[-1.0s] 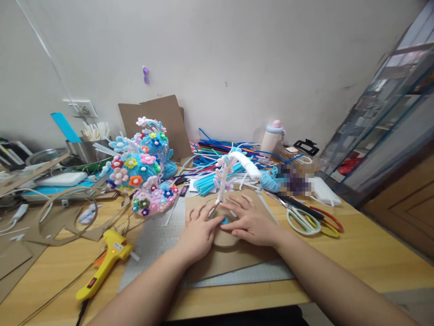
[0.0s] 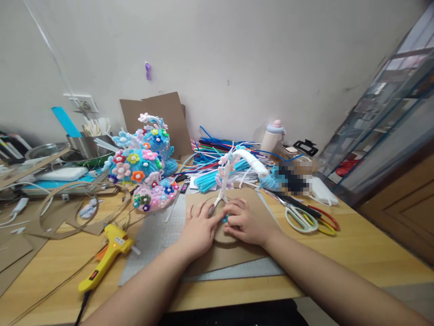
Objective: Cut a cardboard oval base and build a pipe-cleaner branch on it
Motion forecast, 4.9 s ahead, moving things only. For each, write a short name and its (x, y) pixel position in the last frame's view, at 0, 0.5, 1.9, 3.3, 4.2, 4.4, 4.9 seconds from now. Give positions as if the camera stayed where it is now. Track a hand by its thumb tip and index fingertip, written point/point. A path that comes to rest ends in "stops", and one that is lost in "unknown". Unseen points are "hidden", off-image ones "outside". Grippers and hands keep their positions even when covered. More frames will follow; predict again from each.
left hand: (217, 223)/(226, 215) (216, 224)/(227, 215) (207, 214)/(214, 208) (203, 210)/(207, 206) (223, 232)/(234, 219) (222, 231)/(233, 219) (215, 219)/(225, 206)
right hand: (226, 230)/(230, 230) (226, 232)/(232, 228) (258, 201)/(264, 196) (256, 184)/(256, 193) (238, 201)/(232, 201) (241, 196)/(234, 197) (237, 210)/(229, 215)

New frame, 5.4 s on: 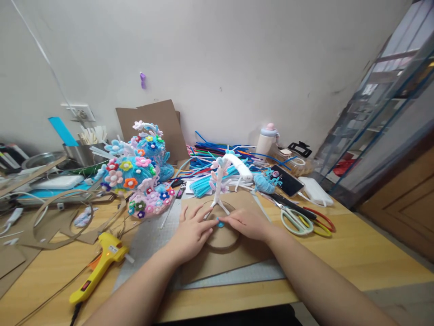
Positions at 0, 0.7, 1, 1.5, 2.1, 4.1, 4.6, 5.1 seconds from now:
light blue pipe cleaner: hidden hidden hidden hidden hidden hidden (261, 131) (244, 173)
light blue pipe cleaner: hidden hidden hidden hidden hidden hidden (261, 131) (236, 177)
left hand: (210, 229)/(222, 223) (210, 226)/(220, 225) (209, 229)/(220, 224) (216, 236)/(228, 224) (215, 233)/(227, 223) (186, 208)/(191, 205) (186, 208)/(190, 205) (200, 219)/(207, 211)
right hand: (225, 218)/(220, 228) (220, 224)/(226, 232) (221, 223)/(228, 233) (229, 201)/(232, 206) (233, 198)/(233, 204) unknown

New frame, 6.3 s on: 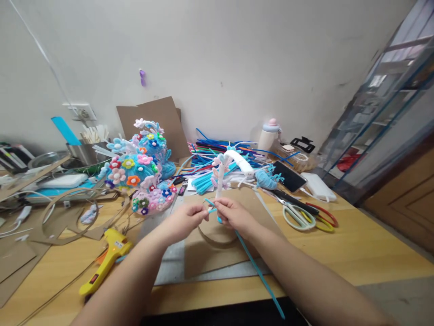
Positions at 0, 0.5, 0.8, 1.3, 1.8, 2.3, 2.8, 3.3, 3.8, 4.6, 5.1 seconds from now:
light blue pipe cleaner: (244, 248) (249, 256) (248, 257) (246, 260) (246, 265) (257, 255) (257, 261) (261, 280) (266, 307) outside outside
light blue pipe cleaner: (202, 211) (207, 204) (208, 206) (208, 210) (152, 251) (154, 245) (158, 239) (164, 241) (156, 250) (156, 266) (149, 281)
left hand: (210, 211)/(206, 218) (212, 207)/(210, 207) (211, 209)/(210, 209) (210, 213)/(211, 214) (208, 217)/(215, 222) (212, 218)/(220, 214) (211, 219)/(216, 219) (208, 249)/(211, 252) (215, 268)/(215, 275) (212, 298)/(213, 317) (217, 291)/(214, 309)
right hand: (214, 202)/(211, 207) (214, 207)/(214, 206) (212, 209)/(213, 210) (213, 207)/(215, 214) (212, 211)/(215, 215) (213, 218)/(218, 222) (217, 219)/(219, 225) (220, 251)/(222, 261) (226, 263)/(230, 276) (226, 301)/(230, 308) (227, 299)/(226, 300)

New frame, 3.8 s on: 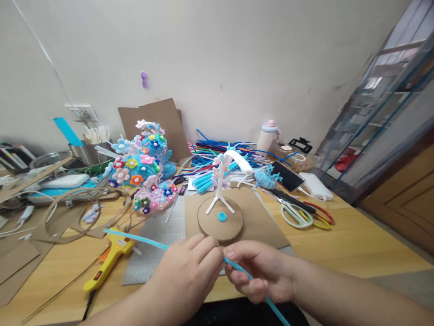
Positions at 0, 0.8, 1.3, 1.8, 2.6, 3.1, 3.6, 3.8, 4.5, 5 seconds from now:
light blue pipe cleaner: (264, 296) (270, 318) (271, 315) (236, 286) (281, 266) (228, 296) (278, 261) (307, 271) (254, 277) (252, 274)
light blue pipe cleaner: (159, 245) (160, 260) (154, 274) (162, 263) (148, 291) (126, 310) (188, 255) (194, 259) hidden hidden
left hand: (216, 261)/(216, 269) (214, 289)/(215, 306) (218, 282)/(215, 299) (218, 280)/(214, 289) (216, 290)/(214, 304) (220, 293)/(217, 305) (180, 255)/(184, 261) (190, 255)/(194, 262) (202, 185)/(200, 183) (197, 195)/(196, 194)
right hand: (227, 257)/(231, 269) (227, 292)/(230, 298) (228, 290)/(227, 291) (226, 288)/(231, 290) (238, 304)/(244, 314) (230, 303)/(240, 305) (287, 261)/(297, 269) (278, 276)/(267, 263) (224, 227)/(224, 233) (229, 223)/(227, 226)

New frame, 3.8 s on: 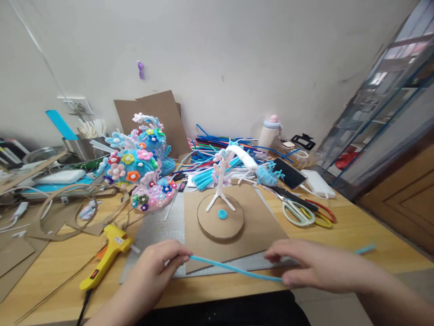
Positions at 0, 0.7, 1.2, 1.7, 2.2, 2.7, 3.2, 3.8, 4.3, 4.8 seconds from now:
light blue pipe cleaner: (312, 272) (255, 277) (253, 273) (253, 278) (248, 280) (246, 283) (247, 275) (250, 267) (258, 277) (260, 290)
light blue pipe cleaner: hidden hidden hidden hidden hidden hidden (200, 181) (186, 180) (189, 322) (186, 225)
left hand: (190, 254)/(193, 261) (202, 181)/(199, 179) (196, 192)/(196, 191) (217, 239)/(215, 242) (206, 231)/(205, 245) (214, 227)/(210, 240) (199, 184)/(195, 190) (173, 176)/(172, 178) (201, 272)/(197, 279) (185, 237)/(197, 236)
right hand: (280, 276)/(268, 262) (225, 225)/(224, 231) (230, 220)/(228, 224) (234, 225)/(234, 232) (235, 230)/(233, 238) (233, 237)/(233, 249) (236, 232)/(234, 238) (240, 227)/(240, 236) (233, 236)/(227, 237) (238, 226)/(231, 239)

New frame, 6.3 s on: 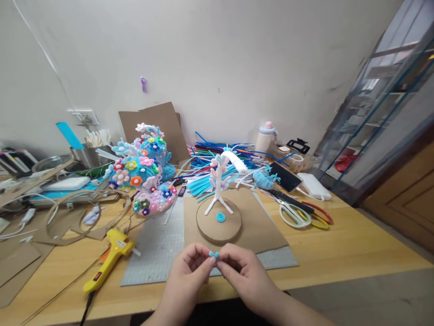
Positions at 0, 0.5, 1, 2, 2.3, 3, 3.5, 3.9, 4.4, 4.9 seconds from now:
light blue pipe cleaner: (220, 259) (230, 273) (232, 284) (237, 293) (235, 294) (254, 311) (224, 280) (225, 289) (227, 290) (229, 290)
light blue pipe cleaner: (210, 255) (203, 268) (154, 313) (138, 313) (139, 309) (143, 299) (205, 278) (206, 290) hidden hidden
left hand: (220, 256)/(211, 259) (217, 262)/(218, 266) (209, 273)/(222, 266) (209, 276)/(216, 276) (210, 279)/(215, 283) (207, 273)/(215, 275) (205, 284)/(208, 292) (204, 293)/(206, 299) (212, 289)/(215, 295) (211, 292)/(212, 301)
right hand: (216, 261)/(217, 271) (218, 251)/(224, 267) (216, 261)/(218, 267) (218, 277)/(221, 281) (217, 283)/(219, 285) (220, 274)/(218, 280) (218, 288)/(227, 294) (220, 297)/(230, 297) (224, 287)/(224, 289) (225, 297)/(232, 295)

